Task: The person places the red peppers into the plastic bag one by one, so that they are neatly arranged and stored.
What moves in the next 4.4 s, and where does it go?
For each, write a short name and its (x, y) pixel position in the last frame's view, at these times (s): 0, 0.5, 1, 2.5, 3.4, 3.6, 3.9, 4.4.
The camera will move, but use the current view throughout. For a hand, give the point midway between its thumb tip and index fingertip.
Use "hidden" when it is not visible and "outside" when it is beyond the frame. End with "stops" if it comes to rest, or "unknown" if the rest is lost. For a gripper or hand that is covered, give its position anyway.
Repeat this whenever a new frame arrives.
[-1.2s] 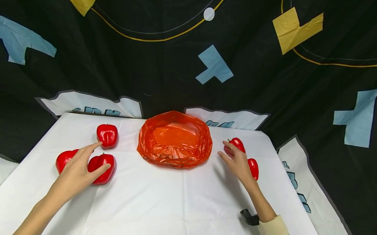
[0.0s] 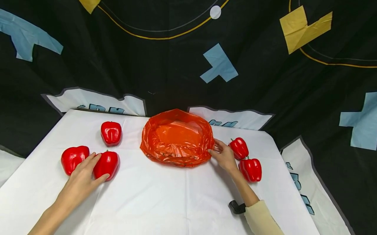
red bell pepper: (107, 166) (109, 165) (112, 165) (171, 133) (191, 130) stops
left hand: (101, 166) (104, 164) (109, 163) (167, 132) (188, 128) stops

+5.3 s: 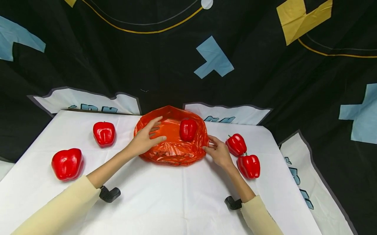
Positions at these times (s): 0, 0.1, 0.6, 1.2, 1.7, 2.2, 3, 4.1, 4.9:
red bell pepper: (68, 164) (68, 164) (68, 164) (68, 164) (68, 163) (69, 160) (118, 142) (163, 128) (172, 124)
left hand: (160, 128) (153, 129) (108, 138) (61, 153) (61, 156) (64, 152) (112, 137) (159, 124) (167, 120)

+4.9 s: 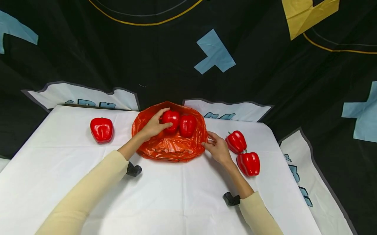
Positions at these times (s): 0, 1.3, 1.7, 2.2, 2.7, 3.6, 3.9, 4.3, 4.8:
red bell pepper: (101, 130) (101, 130) (101, 130) (101, 130) (101, 130) (102, 130) (108, 125) (129, 117) (147, 118)
left hand: (167, 116) (165, 117) (155, 116) (115, 112) (86, 124) (96, 123) (103, 118) (123, 111) (142, 114)

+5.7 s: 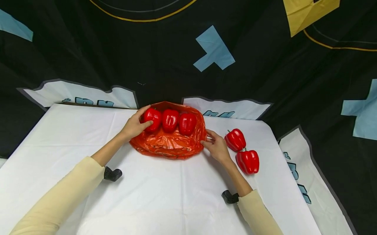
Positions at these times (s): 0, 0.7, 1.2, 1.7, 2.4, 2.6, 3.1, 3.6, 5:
red bell pepper: (248, 161) (248, 161) (248, 161) (248, 161) (248, 161) (248, 161) (248, 161) (249, 162) (243, 155)
left hand: (147, 114) (147, 114) (145, 114) (128, 121) (130, 125) (130, 125) (130, 124) stops
right hand: (198, 135) (198, 135) (198, 135) (198, 135) (217, 139) (231, 145) (252, 155) (248, 160) (243, 149)

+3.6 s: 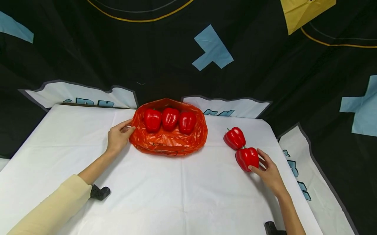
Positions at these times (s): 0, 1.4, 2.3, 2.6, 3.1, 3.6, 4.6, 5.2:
red bell pepper: (247, 159) (242, 152) (175, 128) (166, 133) (163, 137) stops
right hand: (247, 158) (242, 147) (175, 123) (165, 126) (161, 131) (161, 130) (204, 123) (239, 129)

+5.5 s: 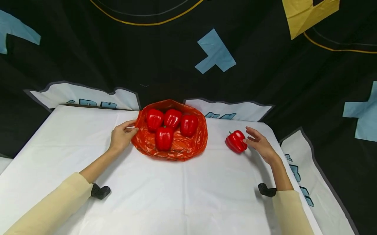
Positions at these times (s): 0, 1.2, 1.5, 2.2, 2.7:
red bell pepper: (236, 142) (236, 141) (224, 135) (189, 134) (182, 139)
right hand: (240, 134) (234, 136) (224, 129) (188, 128) (181, 133)

